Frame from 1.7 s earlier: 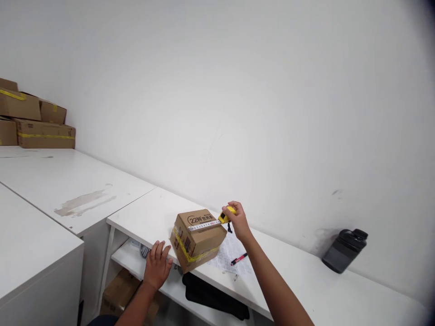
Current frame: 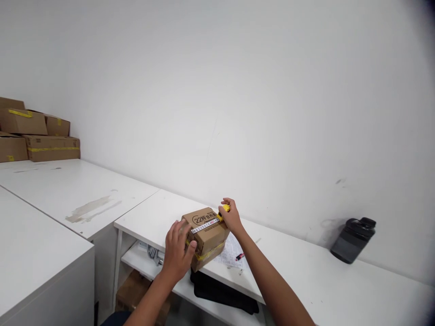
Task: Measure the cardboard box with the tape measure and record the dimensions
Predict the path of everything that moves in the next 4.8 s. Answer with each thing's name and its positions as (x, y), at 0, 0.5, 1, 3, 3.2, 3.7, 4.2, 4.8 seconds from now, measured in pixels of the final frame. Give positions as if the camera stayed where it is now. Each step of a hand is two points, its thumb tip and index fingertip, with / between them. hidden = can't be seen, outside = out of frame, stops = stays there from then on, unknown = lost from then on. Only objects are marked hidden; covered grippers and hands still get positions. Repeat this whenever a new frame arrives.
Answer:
small cardboard box with yellow tape: (204, 237) (206, 235) (206, 234) (198, 229) (197, 228) (197, 229) (201, 231) (202, 226)
yellow tape measure: (224, 212) (223, 206) (224, 204) (227, 204) (223, 205) (225, 205) (212, 208) (212, 207)
red and black pen: (240, 256) (240, 256) (240, 256) (240, 256) (240, 256) (240, 256) (240, 256) (267, 245)
left hand: (191, 241)/(189, 225) (203, 237)/(202, 223) (203, 236)/(202, 222) (178, 250)/(173, 234) (192, 228)/(187, 213) (212, 219)/(200, 217) (212, 202)/(213, 202) (209, 201)/(212, 200)
right hand: (220, 206)/(224, 199) (220, 202)/(236, 191) (221, 199)/(231, 189) (222, 199)/(229, 198) (218, 199)/(226, 199) (225, 209)/(225, 201) (227, 213)/(220, 200) (261, 243)/(257, 242)

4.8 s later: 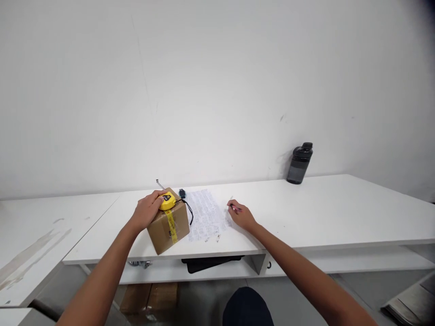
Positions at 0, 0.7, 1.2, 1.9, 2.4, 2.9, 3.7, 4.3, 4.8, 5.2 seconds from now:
small cardboard box with yellow tape: (167, 223) (168, 217) (169, 216) (168, 217) (167, 217) (168, 217) (165, 219) (164, 219) (167, 217) (167, 212)
yellow tape measure: (167, 201) (168, 197) (168, 197) (168, 198) (168, 198) (167, 197) (165, 196) (164, 194) (165, 194) (129, 176)
red and black pen: (235, 207) (242, 212) (243, 211) (243, 212) (243, 212) (243, 212) (258, 226) (296, 266) (307, 297) (308, 308)
stapled sheaf of white papers: (205, 215) (205, 215) (205, 215) (205, 215) (205, 215) (205, 215) (223, 206) (248, 228) (246, 246) (242, 244)
left hand: (161, 196)/(167, 192) (165, 192)/(169, 189) (164, 193)/(168, 190) (166, 193)/(168, 190) (165, 193)/(168, 190) (172, 203)/(168, 191) (170, 200)/(166, 190) (170, 197)/(165, 189) (171, 196)/(165, 189) (138, 177)/(124, 172)
right hand: (230, 209)/(226, 209) (229, 215)/(236, 223) (230, 216)/(238, 223) (231, 215)/(237, 224) (232, 215)/(239, 223) (232, 216)/(241, 223) (243, 210)/(242, 211) (273, 243)/(276, 241) (272, 272)/(274, 268) unknown

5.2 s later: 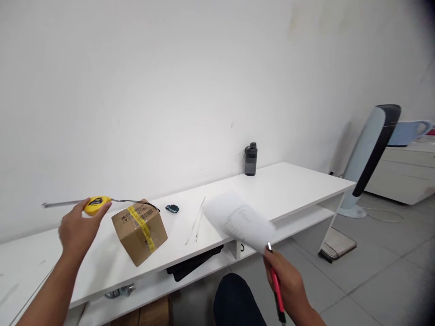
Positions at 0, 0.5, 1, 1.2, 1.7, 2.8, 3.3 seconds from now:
yellow tape measure: (97, 205) (111, 252) (119, 255) stops
red and black pen: (260, 274) (253, 284) (314, 279) (276, 248) outside outside outside
stapled sheaf of white papers: (219, 242) (219, 241) (261, 299) (259, 317) (190, 304) (189, 298) (189, 304)
left hand: (108, 203)/(90, 201) (121, 250)/(111, 246) (188, 312)/(187, 294) (217, 283)/(219, 270) (190, 298)/(187, 292) outside/(190, 294) outside/(193, 302)

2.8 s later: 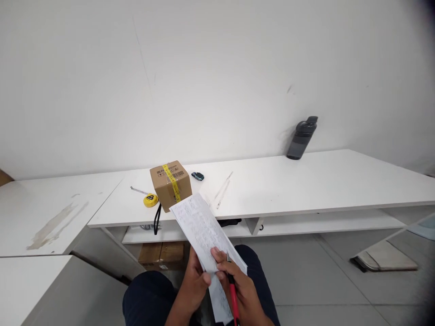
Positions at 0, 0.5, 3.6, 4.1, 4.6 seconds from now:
red and black pen: (233, 294) (232, 291) hidden (269, 281) (226, 287)
stapled sheaf of white papers: (206, 243) (204, 247) hidden (215, 248) (211, 248)

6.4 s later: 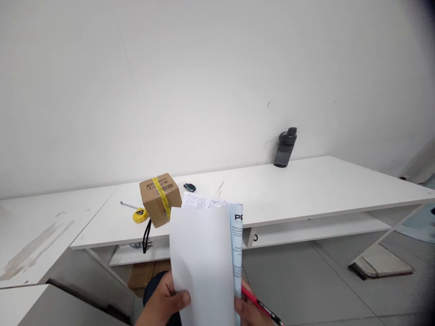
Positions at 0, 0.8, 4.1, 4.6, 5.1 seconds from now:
red and black pen: (258, 303) (245, 297) (246, 242) (247, 255) (252, 287)
stapled sheaf of white papers: (206, 263) (206, 272) (190, 281) (194, 286) (189, 286)
left hand: (187, 292)/(196, 273) (198, 280)/(192, 269) unknown
right hand: (237, 294)/(219, 274) (228, 288)/(223, 263) (215, 218)/(217, 235) (221, 236)/(236, 251) (220, 272)/(230, 295)

